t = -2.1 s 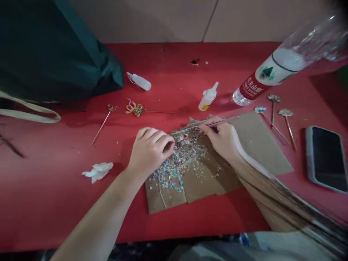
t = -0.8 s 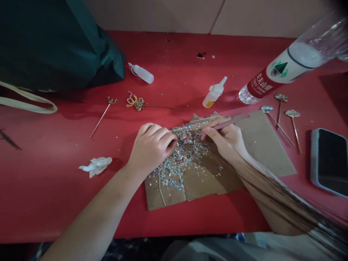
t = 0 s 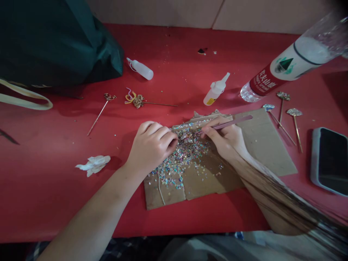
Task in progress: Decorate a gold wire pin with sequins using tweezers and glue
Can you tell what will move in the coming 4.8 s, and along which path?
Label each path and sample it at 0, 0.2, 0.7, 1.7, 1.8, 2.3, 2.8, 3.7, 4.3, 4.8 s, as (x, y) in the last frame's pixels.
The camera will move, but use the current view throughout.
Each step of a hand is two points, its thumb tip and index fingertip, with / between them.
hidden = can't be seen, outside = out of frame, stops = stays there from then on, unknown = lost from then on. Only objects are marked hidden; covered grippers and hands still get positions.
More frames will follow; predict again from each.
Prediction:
pink tweezers: (224, 125) (224, 126) (223, 127) (212, 140) (213, 140) (215, 140) (213, 144) (215, 144) (210, 145) (212, 144)
right hand: (205, 128)/(204, 135) (203, 129)/(203, 137) (202, 130)/(202, 135) (190, 144)/(191, 149) (190, 144)/(190, 147) (193, 144)/(194, 147) (190, 150)/(190, 150) (192, 146)/(191, 150) stops

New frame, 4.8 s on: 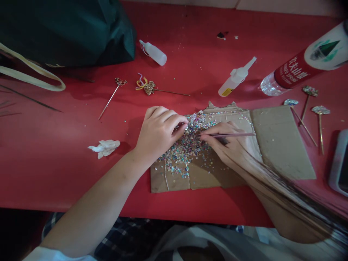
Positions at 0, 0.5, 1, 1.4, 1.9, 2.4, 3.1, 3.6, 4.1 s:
pink tweezers: (226, 136) (233, 132) (231, 132) (234, 129) (220, 137) stops
gold wire pin with sequined head: (192, 119) (191, 123) (192, 122) (191, 122) (189, 124) stops
left hand: (186, 124)/(185, 124) (185, 128)/(185, 129) (189, 138)/(193, 132) (180, 127)/(185, 127) (181, 128)/(179, 127) (178, 125)/(176, 130) stops
right hand: (202, 135)/(202, 139) (208, 132)/(206, 137) (206, 132)/(206, 137) (210, 129)/(208, 134) (198, 138)/(198, 138) (199, 136)/(199, 140) stops

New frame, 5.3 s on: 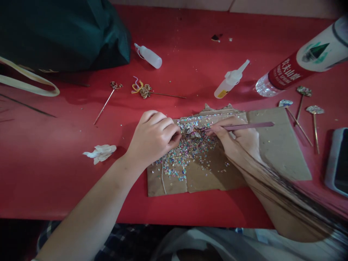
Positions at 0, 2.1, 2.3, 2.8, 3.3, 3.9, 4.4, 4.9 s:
pink tweezers: (237, 128) (240, 127) (242, 124) (243, 121) (243, 122) (242, 125) stops
gold wire pin with sequined head: (188, 133) (188, 134) (188, 134) (186, 128) (187, 133) (186, 126) stops
right hand: (215, 126)/(210, 132) (215, 126)/(212, 131) (219, 124)/(216, 128) (220, 121)/(218, 128) (221, 122)/(217, 128) (219, 125)/(217, 130) stops

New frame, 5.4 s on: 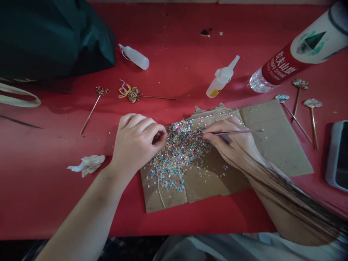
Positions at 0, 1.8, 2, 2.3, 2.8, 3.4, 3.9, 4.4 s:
pink tweezers: (229, 133) hidden hidden (234, 130) (233, 134) (224, 142) (227, 145) (227, 155)
left hand: (162, 133)/(161, 135) (162, 133)/(162, 136) (162, 133)/(162, 137) (162, 133)/(162, 136) (164, 134)/(163, 138) (178, 150)/(185, 144) (170, 140)/(177, 138) (168, 136)/(169, 134)

